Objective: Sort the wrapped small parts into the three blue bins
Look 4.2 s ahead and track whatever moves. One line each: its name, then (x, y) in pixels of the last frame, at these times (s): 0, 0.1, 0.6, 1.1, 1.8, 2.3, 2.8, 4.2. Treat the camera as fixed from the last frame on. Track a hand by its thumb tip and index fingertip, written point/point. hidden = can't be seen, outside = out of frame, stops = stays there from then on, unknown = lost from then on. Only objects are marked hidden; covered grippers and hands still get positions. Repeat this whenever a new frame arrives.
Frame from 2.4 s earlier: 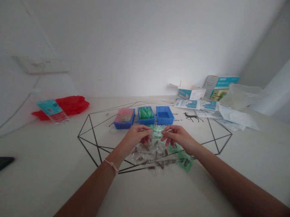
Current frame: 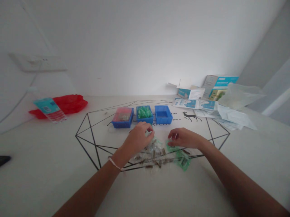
green wrapped part: (172, 147) (171, 146) (162, 138) (154, 134) (154, 133) (154, 132) (132, 112) hidden
left hand: (151, 131)/(151, 133) (153, 135)/(154, 137) (159, 139)/(158, 139) (151, 132)/(149, 135) (151, 133)/(151, 131) (154, 133)/(151, 135) (132, 115)/(131, 118) (141, 120)/(141, 115)
right hand: (169, 143)/(169, 141) (169, 146)/(167, 141) (161, 134)/(163, 130) (158, 131)/(163, 137) (160, 129)/(158, 131) (157, 133)/(160, 137) (157, 133)/(158, 137) (157, 137)/(158, 141)

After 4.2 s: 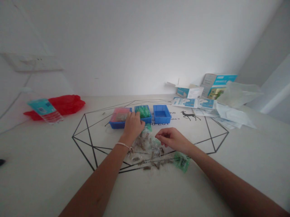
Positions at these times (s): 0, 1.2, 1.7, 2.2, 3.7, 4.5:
green wrapped part: (148, 128) (144, 130) (151, 132) (154, 128) (133, 118) hidden
left hand: (140, 120)/(139, 115) (146, 130)/(141, 133) (148, 134)/(148, 129) (153, 128)/(152, 129) (137, 117)/(133, 115) (135, 107)/(135, 101)
right hand: (156, 137)/(157, 141) (156, 138)/(157, 143) (159, 132)/(158, 131) (158, 129)/(160, 132) (156, 130)/(159, 134) (154, 135)/(158, 138)

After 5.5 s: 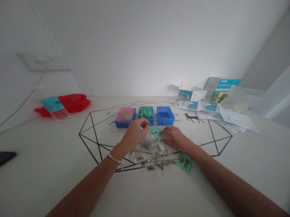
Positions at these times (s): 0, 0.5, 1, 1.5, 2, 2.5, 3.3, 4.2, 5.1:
green wrapped part: (155, 130) (160, 129) (156, 131) (155, 133) (155, 130) (152, 111) (159, 108) stops
left hand: (148, 126)/(150, 126) (148, 129)/(148, 129) (156, 131)/(150, 135) (151, 135)/(150, 131) (155, 133)/(152, 134) (151, 116)/(148, 114) (151, 110)/(152, 106) (152, 111)/(152, 108) (151, 113)/(153, 110)
right hand: (162, 139)/(159, 134) (163, 130)/(164, 132) (161, 127)/(163, 132) (161, 135)/(162, 131) (159, 133)/(163, 134) (161, 133)/(161, 133) (161, 135)/(161, 136) (161, 138)/(160, 139) (163, 140)/(160, 141)

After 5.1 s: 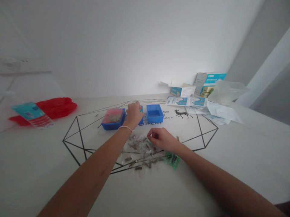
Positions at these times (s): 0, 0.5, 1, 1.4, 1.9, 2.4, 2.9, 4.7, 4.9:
green wrapped part: (172, 160) (172, 160) (172, 160) (172, 160) (172, 160) (175, 161) (153, 146) hidden (121, 106)
left hand: (140, 113)/(141, 109) (139, 112)/(140, 110) (142, 115)/(142, 117) (145, 119)/(141, 117) (143, 114)/(141, 113) (137, 133)/(138, 134) (147, 137)/(147, 137) unknown
right hand: (151, 139)/(148, 140) (151, 139)/(148, 140) (151, 137)/(149, 139) (152, 134)/(151, 136) (156, 137)/(155, 137) (172, 159)/(170, 154) (156, 141)/(160, 141) (149, 130)/(152, 132) (148, 133)/(151, 135)

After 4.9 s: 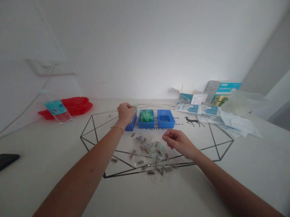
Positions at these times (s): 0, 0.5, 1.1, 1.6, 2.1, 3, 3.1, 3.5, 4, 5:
green wrapped part: (135, 109) (141, 112) hidden hidden hidden hidden hidden hidden hidden hidden
green wrapped part: (156, 146) (156, 146) (156, 146) (156, 146) (158, 144) (157, 137) (158, 137) (158, 132) (159, 140) (138, 112)
left hand: (133, 109)/(133, 109) (139, 112)/(141, 112) (140, 114)/(144, 111) (140, 116)/(144, 114) (152, 139)/(154, 139) (156, 136)/(153, 138) (155, 136)/(152, 140) (155, 142)/(155, 138) (157, 138)/(155, 140) (138, 115)/(137, 112)
right hand: (162, 137)/(164, 140) (162, 138)/(164, 141) (164, 141)/(161, 141) (159, 145)/(165, 144) (160, 140)/(163, 143) (161, 139)/(164, 142) (161, 139)/(165, 142) (162, 138)/(163, 134) (161, 135)/(164, 138) (160, 138)/(162, 140)

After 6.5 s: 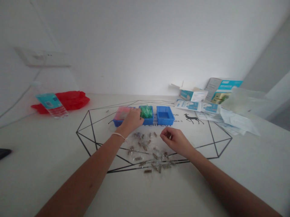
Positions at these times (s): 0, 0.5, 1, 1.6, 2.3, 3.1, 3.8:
clear wrapped part: (155, 134) (155, 134) (160, 130) (162, 121) (154, 133) (160, 122) (161, 113)
left hand: (140, 118)/(141, 115) (147, 122)/(149, 119) unknown
right hand: (162, 136)/(162, 138) (159, 138)/(158, 138) (165, 131)/(164, 133) (165, 122)/(167, 125) (157, 132)/(159, 135) (163, 123)/(162, 124) (161, 108)/(160, 113)

